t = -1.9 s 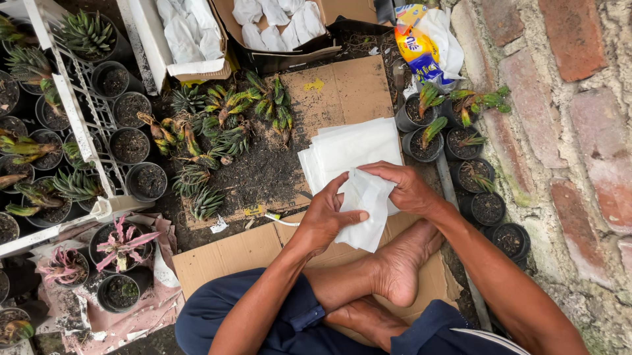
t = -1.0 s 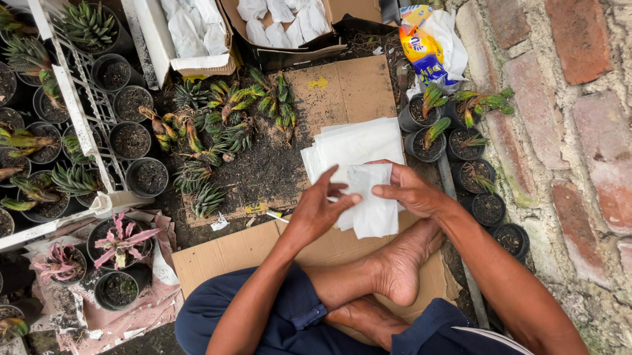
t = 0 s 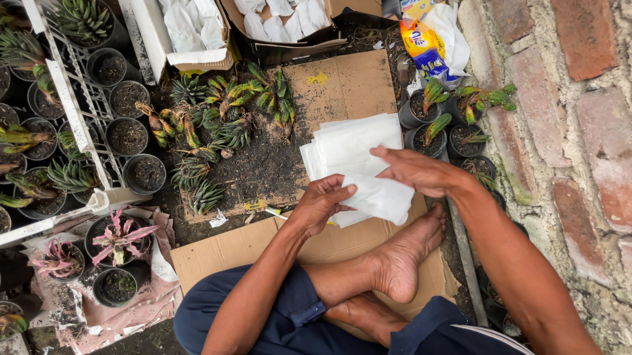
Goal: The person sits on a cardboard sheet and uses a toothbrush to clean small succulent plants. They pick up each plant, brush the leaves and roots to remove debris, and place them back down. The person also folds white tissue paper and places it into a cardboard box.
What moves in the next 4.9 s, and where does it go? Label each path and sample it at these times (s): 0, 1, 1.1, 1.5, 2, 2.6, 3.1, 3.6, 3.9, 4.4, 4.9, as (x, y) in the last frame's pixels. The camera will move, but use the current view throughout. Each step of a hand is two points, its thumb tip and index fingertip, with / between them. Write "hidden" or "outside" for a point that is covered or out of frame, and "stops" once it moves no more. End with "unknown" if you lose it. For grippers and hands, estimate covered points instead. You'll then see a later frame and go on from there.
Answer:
white tissue-wrapped bundle: (377, 197) (372, 176) (370, 178) (369, 179) (364, 177) (356, 195) (362, 193) (364, 192) (362, 190) stops
right hand: (376, 145)/(364, 155) (363, 164)/(366, 152) (361, 166)/(365, 151) (359, 162)/(361, 158) (401, 147)/(387, 128) (375, 177)/(350, 176) (380, 179)/(363, 173) (389, 175)/(370, 167) (386, 196)/(366, 162) (383, 174)/(369, 163) (375, 170)/(369, 161)

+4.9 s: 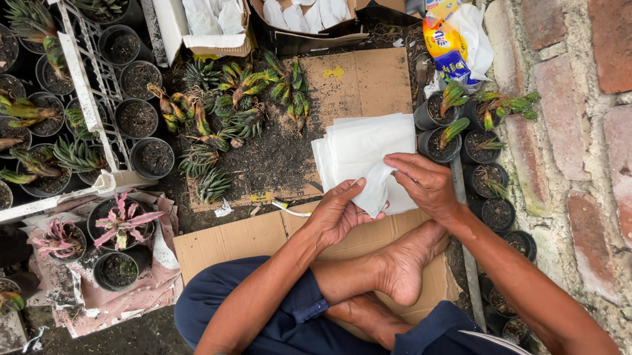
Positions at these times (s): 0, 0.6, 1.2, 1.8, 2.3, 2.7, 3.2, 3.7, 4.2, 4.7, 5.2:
white tissue-wrapped bundle: (373, 189) (372, 184) (372, 184) (372, 186) (375, 191) (379, 189) (378, 192) (326, 72) outside outside outside
left hand: (366, 180)/(367, 184) (361, 178)/(364, 181) (361, 179)/(362, 179) (367, 184)/(361, 184) (370, 186)/(367, 187) (375, 186)/(376, 183) (376, 195)/(373, 184) (326, 81)/(325, 82) outside outside outside
right hand: (391, 171)/(386, 162) (395, 168)/(387, 152) (390, 165)/(386, 153) (401, 170)/(385, 162) (391, 174)/(386, 168) (393, 166)/(387, 159) (388, 166)/(377, 163) (342, 48)/(334, 52) outside outside outside

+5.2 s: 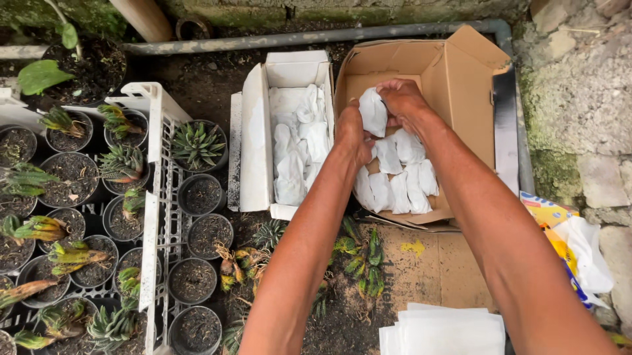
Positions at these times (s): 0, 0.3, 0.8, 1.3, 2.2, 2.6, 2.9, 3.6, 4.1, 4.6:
white tissue-wrapped bundle: (372, 111) (368, 111) (364, 107) (354, 112) (397, 140) hidden hidden hidden hidden hidden
left hand: (358, 95)/(368, 107) (354, 78)/(369, 97) (347, 85)/(354, 101) (331, 115)/(342, 129) (330, 308)/(330, 292) (354, 350)/(355, 323) (316, 343)/(319, 343) (293, 306)/(288, 300) (322, 312)/(324, 310) (343, 328)/(342, 323)
right hand: (379, 88)/(374, 86) (375, 87)/(369, 88) (367, 91)/(362, 90) (358, 87)/(354, 86) (483, 196)/(470, 215) (476, 348)/(468, 292) outside outside (386, 329)/(391, 330) (363, 316)/(372, 319)

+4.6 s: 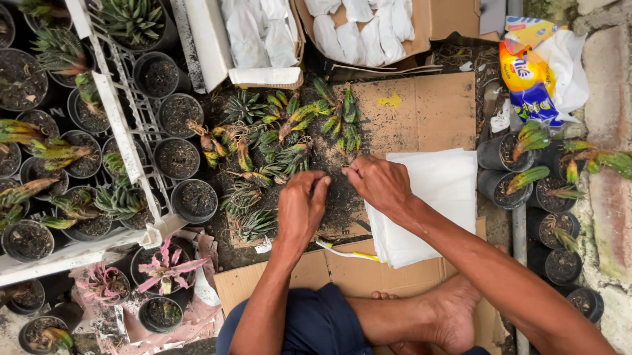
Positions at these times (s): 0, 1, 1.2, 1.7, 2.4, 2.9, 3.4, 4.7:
small green-yellow succulent: (349, 141) (348, 163) (344, 158) (325, 151) (324, 151) (326, 152) (330, 157) (330, 159)
white and yellow toothbrush: (349, 253) (349, 253) (349, 253) (351, 260) (383, 244) (385, 255) (381, 258) (442, 133)
left hand: (326, 180)/(326, 177) (349, 187)/(348, 186) (341, 185)/(338, 182) (319, 177)/(321, 180) (315, 178)/(316, 178) (317, 178)/(314, 176) (321, 182)/(320, 185) (316, 187)/(318, 182)
right hand: (347, 171)/(356, 173) (350, 212)/(353, 203) (365, 254)/(369, 249) (362, 275)/(374, 267) (399, 269)/(400, 257) (402, 276)/(408, 265) (401, 273)/(404, 264) (451, 159)/(452, 161)

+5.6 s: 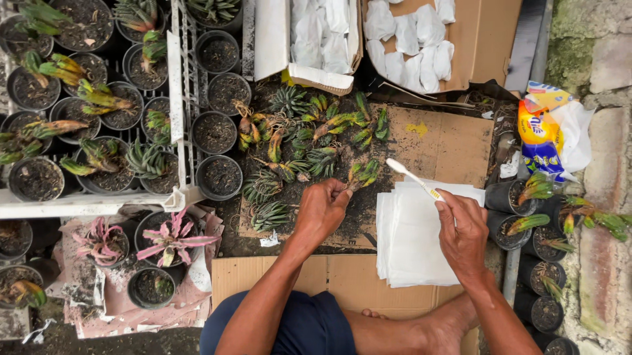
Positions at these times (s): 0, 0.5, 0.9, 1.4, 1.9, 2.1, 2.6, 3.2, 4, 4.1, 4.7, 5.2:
small green-yellow succulent: (362, 175) (361, 175) (367, 178) (366, 183) (353, 202) (362, 207) (350, 215) (345, 195) (348, 196) (352, 193) (342, 180) (341, 187)
white and yellow toothbrush: (417, 179) (411, 184) (419, 180) (410, 190) (412, 221) (407, 243) (407, 223) (386, 184) (384, 209) (376, 223) (384, 215) (391, 208)
left hand: (347, 198)/(347, 200) (345, 195)/(343, 200) (349, 200)/(348, 202) (349, 202)/(351, 203) (341, 226)/(338, 223) (350, 232)/(345, 227) (335, 235)/(335, 229) (328, 216)/(332, 218) (338, 215)/(337, 210) (343, 217)/(338, 214) (335, 204)/(332, 208) (335, 210)/(333, 213)
right hand: (440, 202)/(438, 189) (436, 201)/(435, 189) (446, 203)/(445, 190) (435, 213)/(434, 199) (440, 245)/(435, 230) (439, 266)/(434, 249) (454, 230)/(438, 217) (433, 185)/(417, 172) (425, 220)/(417, 211) (416, 230)/(408, 222) (419, 228)/(415, 217) (427, 222)/(419, 209)

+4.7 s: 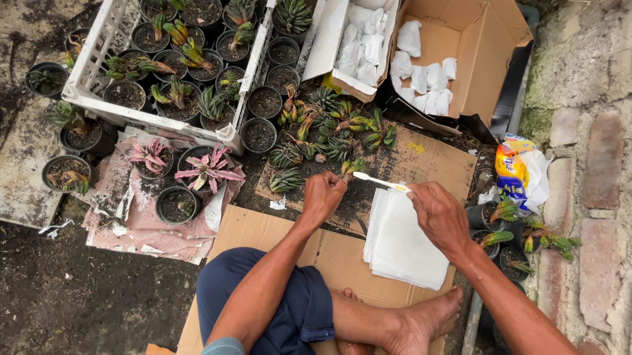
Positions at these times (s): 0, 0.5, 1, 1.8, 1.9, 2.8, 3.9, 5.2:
white and yellow toothbrush: (383, 182) (390, 178) (392, 172) (387, 180) (391, 179) (390, 182) (381, 178) (386, 188)

